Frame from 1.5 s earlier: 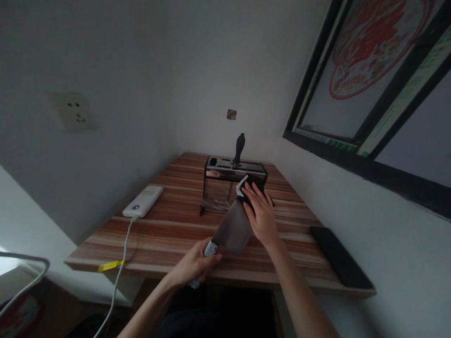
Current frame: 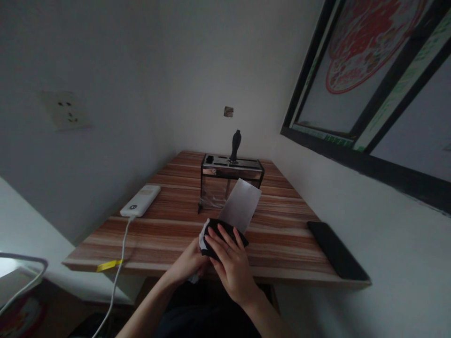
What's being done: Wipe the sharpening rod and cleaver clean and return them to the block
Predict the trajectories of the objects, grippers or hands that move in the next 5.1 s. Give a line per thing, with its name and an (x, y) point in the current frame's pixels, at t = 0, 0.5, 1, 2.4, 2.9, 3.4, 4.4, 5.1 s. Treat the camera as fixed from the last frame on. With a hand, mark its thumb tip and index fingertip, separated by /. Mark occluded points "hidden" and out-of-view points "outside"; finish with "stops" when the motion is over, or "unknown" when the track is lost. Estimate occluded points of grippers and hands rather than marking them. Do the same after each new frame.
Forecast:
steel cleaver: (229, 218) (218, 233) (229, 229) (225, 226) (239, 241) (235, 233) (229, 216) (228, 214)
black and white cleaning cloth: (221, 236) (233, 214) (255, 188) (241, 242) (222, 235) (250, 243) (220, 233) (220, 232)
left hand: (212, 257)/(215, 249) (222, 249)/(214, 249) (223, 255)/(217, 255) (215, 256)/(221, 255) (241, 282)/(244, 275) (237, 273)/(238, 270) (216, 264)/(215, 269) (219, 262)/(223, 261)
right hand: (213, 257)/(204, 237) (226, 230)/(218, 213) (252, 196)/(247, 183) (253, 240)/(249, 232) (240, 240)/(236, 241) (253, 235)/(243, 230) (214, 255)/(200, 233) (213, 251)/(197, 234)

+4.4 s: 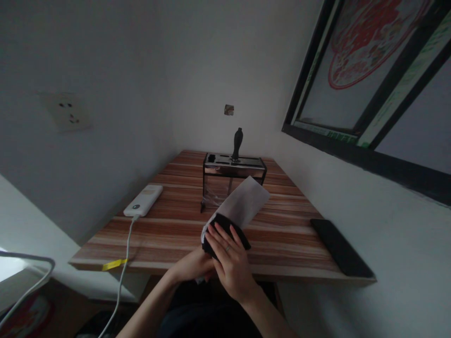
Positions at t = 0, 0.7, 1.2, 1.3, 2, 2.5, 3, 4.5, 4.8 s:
steel cleaver: (232, 214) (231, 213) (222, 232) (227, 228) (218, 232) (227, 214) (229, 206) (235, 198) (226, 216)
black and white cleaning cloth: (223, 232) (223, 230) (237, 211) (244, 202) (232, 210) (218, 233) (222, 224) (228, 215) (217, 235)
left hand: (220, 262)/(219, 267) (223, 260)/(226, 260) (230, 259)/(226, 257) (231, 259)/(223, 258) (227, 259)/(223, 256) (217, 264)/(214, 270) (223, 259)/(221, 259) (226, 260)/(222, 258) (212, 267)/(213, 271)
right hand: (217, 254)/(203, 232) (216, 249)/(200, 233) (227, 226)/(215, 211) (234, 215)/(224, 200) (222, 225)/(211, 211) (206, 249)/(195, 236) (214, 237)/(201, 225) (217, 231)/(206, 217) (204, 255)/(192, 238)

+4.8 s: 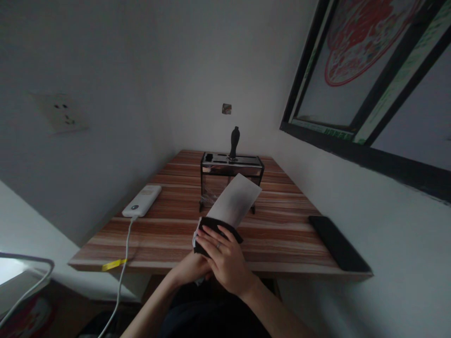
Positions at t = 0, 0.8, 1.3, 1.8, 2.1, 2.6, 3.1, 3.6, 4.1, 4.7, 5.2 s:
steel cleaver: (225, 215) (226, 211) (224, 223) (225, 223) (223, 226) (225, 213) (228, 207) (224, 223) (225, 223) (228, 207) (227, 210)
black and white cleaning cloth: (216, 234) (217, 229) (240, 192) (249, 185) (238, 200) (217, 232) (221, 225) (241, 192) (252, 183) (221, 224) (218, 229)
left hand: (211, 265)/(212, 269) (216, 264)/(215, 267) (227, 257)/(219, 255) (227, 259)/(219, 256) (226, 259)/(220, 255) (217, 262)/(212, 272) (220, 262)/(217, 262) (226, 259)/(219, 256) (226, 260)/(218, 257) (221, 263)/(217, 264) (217, 263)/(215, 267)
right hand: (203, 253)/(191, 236) (207, 247)/(196, 234) (230, 204)/(221, 192) (238, 195)/(232, 183) (229, 213)/(219, 200) (205, 251)/(193, 238) (213, 243)/(200, 231) (231, 207)/(222, 194) (242, 194)/(234, 180) (211, 243)/(200, 228) (209, 247)/(197, 233)

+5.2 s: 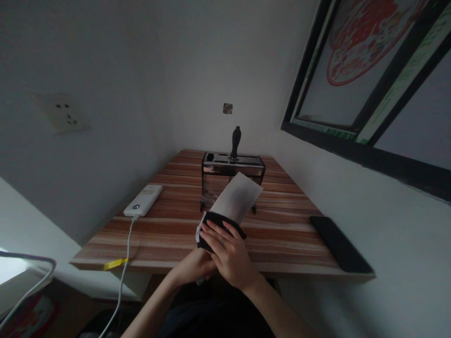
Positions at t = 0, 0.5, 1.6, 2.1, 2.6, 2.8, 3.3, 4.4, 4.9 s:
steel cleaver: (228, 210) (224, 224) (230, 202) (226, 213) (219, 228) (225, 224) (225, 224) (218, 231) (226, 223)
black and white cleaning cloth: (219, 229) (239, 197) (224, 219) (216, 232) (232, 205) (241, 191) (249, 185) (229, 212) (250, 184)
left hand: (218, 263)/(216, 267) (227, 259)/(220, 256) (224, 263)/(219, 261) (217, 263)/(215, 267) (227, 258)/(221, 255) (227, 259)/(219, 256) (226, 260)/(220, 256) (226, 259)/(224, 253) (227, 259)/(220, 257)
right hand: (209, 247)/(198, 233) (228, 210)/(219, 197) (214, 236)/(203, 222) (205, 252)/(193, 235) (221, 220)/(211, 207) (232, 204)/(223, 192) (239, 196)/(232, 183) (220, 227)/(208, 213) (242, 195)/(234, 182)

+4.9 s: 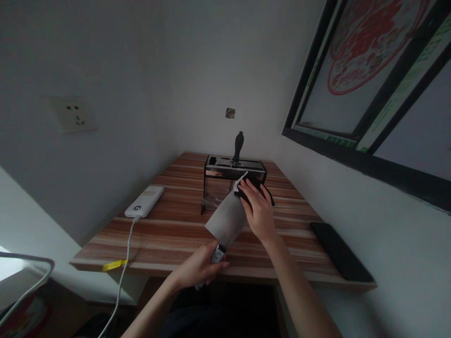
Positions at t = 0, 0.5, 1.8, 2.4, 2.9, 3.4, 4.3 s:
steel cleaver: (227, 227) (224, 228) (227, 226) (226, 227) (229, 213) (229, 211) (226, 226)
black and white cleaning cloth: (252, 189) (240, 202) (248, 194) (251, 190) (222, 232) (221, 228) (251, 189)
left hand: (227, 264)/(220, 261) (228, 263)/(222, 259) (227, 263)/(221, 262) (227, 264)/(220, 261) (216, 270)/(215, 274) (218, 268)/(216, 272) (228, 264)/(221, 261)
right hand: (244, 199)/(236, 186) (230, 215)/(220, 202) (240, 206)/(233, 193) (241, 199)/(235, 187) (212, 249)/(201, 235) (211, 244)/(200, 231) (242, 195)/(237, 185)

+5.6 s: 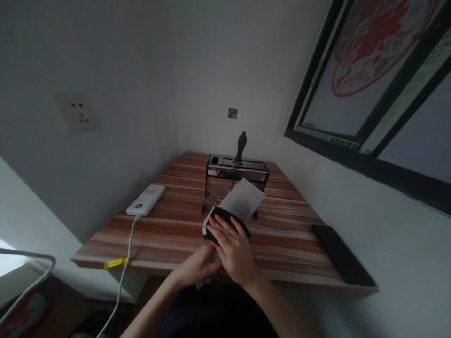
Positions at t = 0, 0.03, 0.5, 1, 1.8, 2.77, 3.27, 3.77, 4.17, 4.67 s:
steel cleaver: (233, 207) (234, 206) (228, 226) (228, 226) (228, 217) (228, 226) (220, 233) (227, 219) (232, 209) (227, 227)
black and white cleaning cloth: (225, 224) (227, 222) (250, 192) (252, 191) (219, 235) (253, 187) (234, 213) (220, 236) (226, 224) (247, 197)
left hand: (223, 266)/(221, 264) (225, 265)/(223, 261) (228, 263)/(222, 260) (228, 263)/(222, 261) (214, 269)/(216, 275) (228, 263)/(222, 260) (227, 262)/(223, 258) unknown
right hand: (216, 239)/(203, 226) (218, 236)/(205, 224) (241, 203)/(234, 192) (243, 202)/(236, 190) (208, 251)/(196, 235) (243, 195)/(237, 185) (226, 223)/(217, 210) (207, 253)/(196, 237) (217, 240)/(205, 228) (238, 211)/(231, 199)

